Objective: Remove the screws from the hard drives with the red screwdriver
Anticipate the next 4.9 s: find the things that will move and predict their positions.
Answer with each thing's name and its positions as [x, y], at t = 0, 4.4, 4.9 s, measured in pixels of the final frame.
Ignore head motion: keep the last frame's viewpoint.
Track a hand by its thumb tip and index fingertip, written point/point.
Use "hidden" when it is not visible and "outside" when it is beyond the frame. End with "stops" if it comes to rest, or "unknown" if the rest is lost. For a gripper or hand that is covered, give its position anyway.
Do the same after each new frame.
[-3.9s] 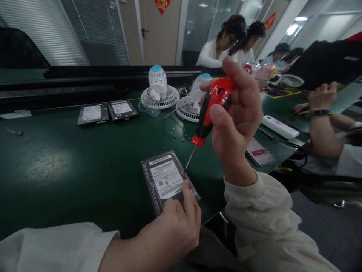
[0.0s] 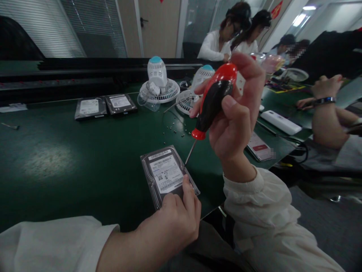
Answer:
right hand: [221, 103]/[231, 60] [210, 113]/[231, 61] [204, 105]/[231, 65]

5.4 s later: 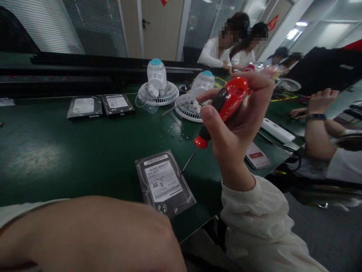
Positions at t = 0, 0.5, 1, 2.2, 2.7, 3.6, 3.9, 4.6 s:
red and black screwdriver: [214, 121] [218, 120] [237, 115] [234, 132] [233, 132] [231, 129] [231, 130] [229, 132]
hard drive with white label: [165, 184] [165, 184] [165, 184] [165, 184] [165, 184] [165, 184] [165, 185] [160, 165]
left hand: [159, 271]/[164, 265] [172, 171]/[176, 168] [180, 174]/[180, 175] unknown
right hand: [205, 111]/[235, 80] [239, 104]/[240, 68] [265, 94]/[264, 71] [250, 114]/[246, 105] [248, 115]/[244, 106] [257, 111]/[251, 113] unknown

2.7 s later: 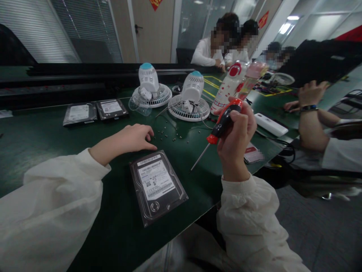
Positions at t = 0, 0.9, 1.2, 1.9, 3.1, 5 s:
red and black screwdriver: [220, 128] [219, 125] [219, 126] [218, 128] [202, 121] [191, 123]
hard drive with white label: [158, 185] [157, 182] [157, 183] [153, 165] [155, 163] [155, 162]
left hand: [155, 148]/[152, 137] [176, 198]/[171, 197] [175, 218]/[183, 200] [169, 196]/[176, 180] [176, 198]/[179, 179] [174, 197]/[179, 176]
right hand: [231, 110]/[228, 102] [240, 107]/[236, 109] unknown

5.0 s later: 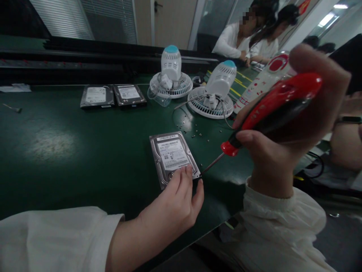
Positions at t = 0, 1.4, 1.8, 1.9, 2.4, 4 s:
red and black screwdriver: [255, 125] [254, 126] [280, 123] [283, 119] [234, 143] [242, 137]
left hand: [193, 200]/[200, 179] [196, 201]/[199, 179] [195, 200]/[199, 179] [195, 201]/[199, 179] [195, 201]/[199, 179] [207, 176]/[203, 169]
right hand: [229, 138]/[300, 46] [259, 123]/[277, 73] [307, 103]/[304, 73] [324, 95]/[311, 78] [222, 113]/[220, 115] [240, 102]/[238, 106]

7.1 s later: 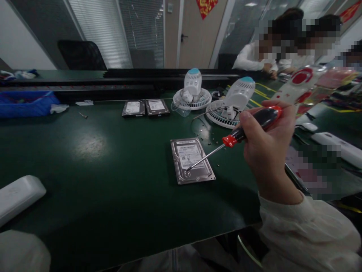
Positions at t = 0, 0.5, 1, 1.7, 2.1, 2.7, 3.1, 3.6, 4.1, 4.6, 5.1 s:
red and black screwdriver: [240, 133] [229, 131] [206, 126] [200, 127] [187, 127] [189, 131] [195, 129] [195, 131] [198, 132] stops
right hand: [239, 113]/[261, 106] [221, 111]/[247, 98] [196, 109]/[212, 89] [188, 114]/[199, 93] [170, 110]/[184, 102] [169, 152]/[171, 118] [170, 139]/[186, 121] [184, 143]/[170, 113] [179, 125]/[174, 109] [180, 121]/[183, 116] [184, 123]/[170, 111]

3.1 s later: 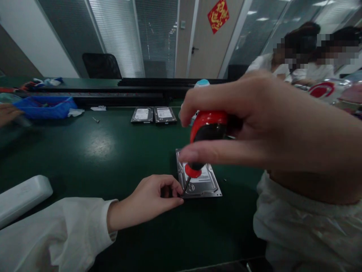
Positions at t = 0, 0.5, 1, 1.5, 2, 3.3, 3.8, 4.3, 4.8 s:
red and black screwdriver: [201, 147] [201, 147] [204, 149] [205, 146] [205, 148] [209, 151] [206, 147] [211, 145] [211, 149]
right hand: [174, 156]/[192, 137] [189, 159]/[176, 127] [184, 142]/[180, 123] [186, 137]/[189, 130] [190, 140]/[176, 125] [196, 153]/[194, 131] [188, 146]/[193, 131] [194, 148]/[196, 130] [186, 140]/[195, 124]

